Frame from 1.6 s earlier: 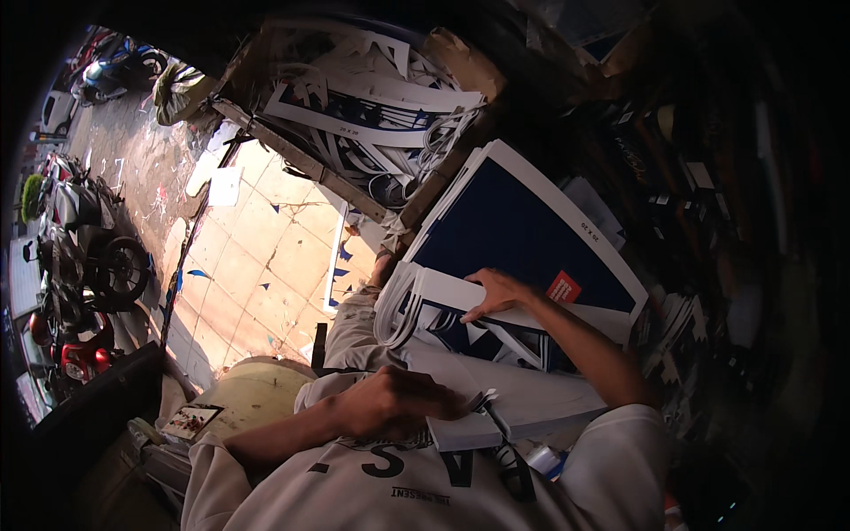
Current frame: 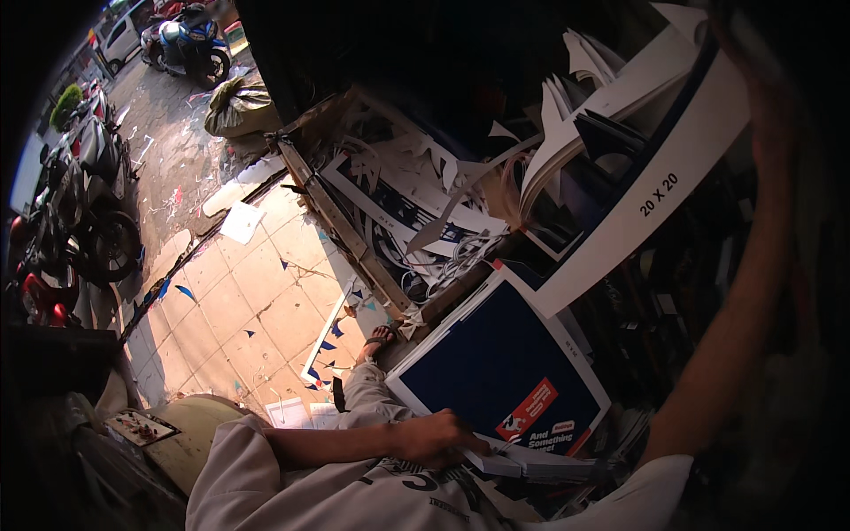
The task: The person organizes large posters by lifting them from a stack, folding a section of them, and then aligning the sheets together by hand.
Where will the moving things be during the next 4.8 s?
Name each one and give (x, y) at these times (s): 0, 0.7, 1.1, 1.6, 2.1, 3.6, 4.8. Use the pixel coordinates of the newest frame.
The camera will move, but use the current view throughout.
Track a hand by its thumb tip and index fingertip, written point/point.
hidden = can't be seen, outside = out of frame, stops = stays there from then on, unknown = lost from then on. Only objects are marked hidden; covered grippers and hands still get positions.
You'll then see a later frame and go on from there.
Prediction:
stack of die-cut navy box blanks: (531, 466) (533, 453) (526, 452) (528, 472) (516, 463) (564, 495) (543, 415)
left hand: (457, 460)/(491, 453) (480, 423)/(478, 413) (462, 426)/(464, 417) (450, 433)/(450, 423) (467, 408)/(474, 393) (455, 315)/(462, 266) (482, 288)/(479, 265)

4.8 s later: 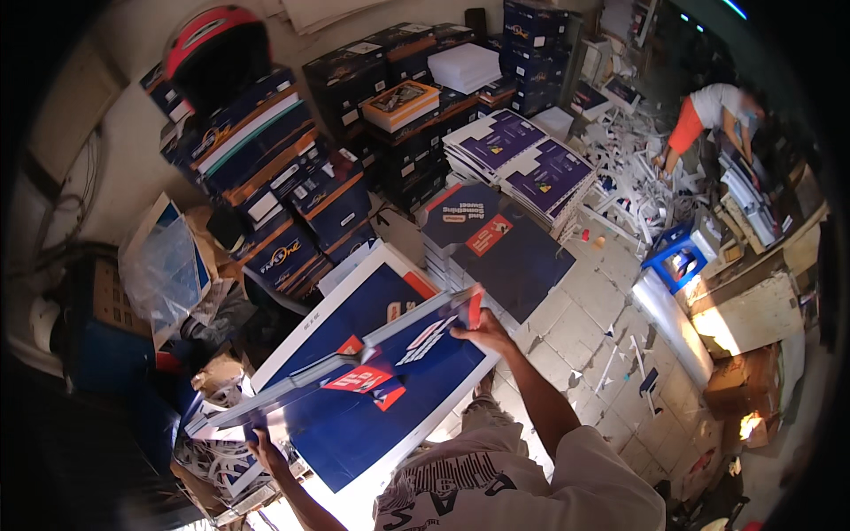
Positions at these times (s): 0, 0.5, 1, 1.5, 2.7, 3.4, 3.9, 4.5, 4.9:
stack of die-cut navy box blanks: (365, 369) (456, 285) (524, 204) (501, 254) stops
batch of white-bordered navy printed sheets: (365, 339) (365, 339) (365, 339) (365, 339) (372, 378) (387, 371) (381, 368) (380, 377) (382, 379)
left hand: (260, 432)/(251, 428) (324, 296)/(310, 313) (477, 154)/(452, 161) (583, 150)/(572, 136) (400, 439)/(375, 437) (338, 442)/(326, 447) (345, 443)/(315, 446) (280, 415)/(276, 414) (293, 409)/(287, 407)
right hand: (456, 337)/(465, 317) (532, 310)/(536, 318) (569, 307)/(564, 309) (533, 314)/(534, 322) (447, 329)/(459, 308) (449, 316)/(473, 299) (424, 311)/(443, 298) (437, 306)/(445, 289) (444, 313)/(455, 300)

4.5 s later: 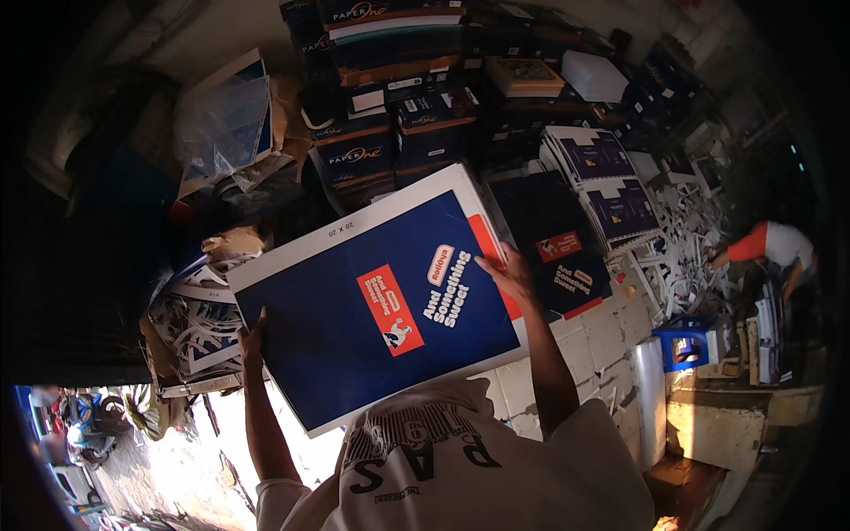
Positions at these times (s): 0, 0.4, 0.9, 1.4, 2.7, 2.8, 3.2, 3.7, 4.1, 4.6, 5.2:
batch of white-bordered navy printed sheets: (379, 308) (377, 307) (378, 303) (369, 305) (374, 295) (362, 299) (383, 296) (358, 282) (356, 278) (359, 258) (353, 248)
left hand: (266, 314)/(261, 311) (283, 312)/(274, 307) (297, 312)/(278, 306) (294, 312)/(263, 313) (314, 309)/(261, 312) (307, 311)/(258, 314) (255, 299)/(261, 309) (164, 396)/(151, 392) (186, 358)/(169, 332) (130, 336)/(72, 337) (307, 249)/(278, 228)
right hand: (479, 262)/(491, 249) (473, 271)/(487, 263) (468, 272)/(485, 265) (461, 267)/(484, 265) (444, 234)/(476, 242) (427, 242)/(456, 254) (495, 252)/(507, 253) (560, 234)/(568, 248) (498, 230)/(496, 184) (499, 231)/(497, 202) (461, 279)/(473, 270)

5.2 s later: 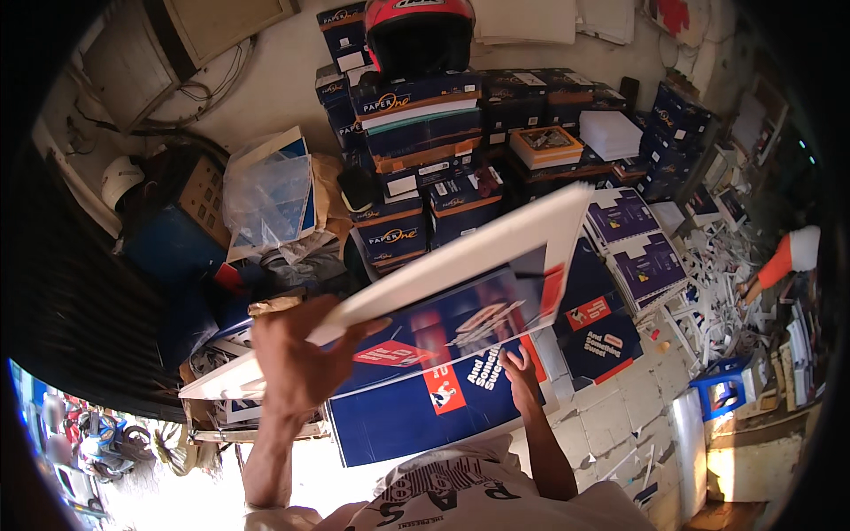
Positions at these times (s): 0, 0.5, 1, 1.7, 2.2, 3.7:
batch of white-bordered navy printed sheets: (405, 325) (361, 285) (376, 292) (369, 284) (384, 286) (331, 329)
left hand: (369, 324)/(348, 306) (219, 332)/(213, 335) (283, 358)/(274, 332) (255, 348)/(239, 345) (280, 335)/(280, 323) (262, 312)/(266, 306)
right hand: (502, 355)/(515, 347) (517, 271)/(519, 283) (489, 297)/(494, 281) (532, 260)/(538, 270) (484, 284)/(488, 275) (215, 259)/(243, 237)

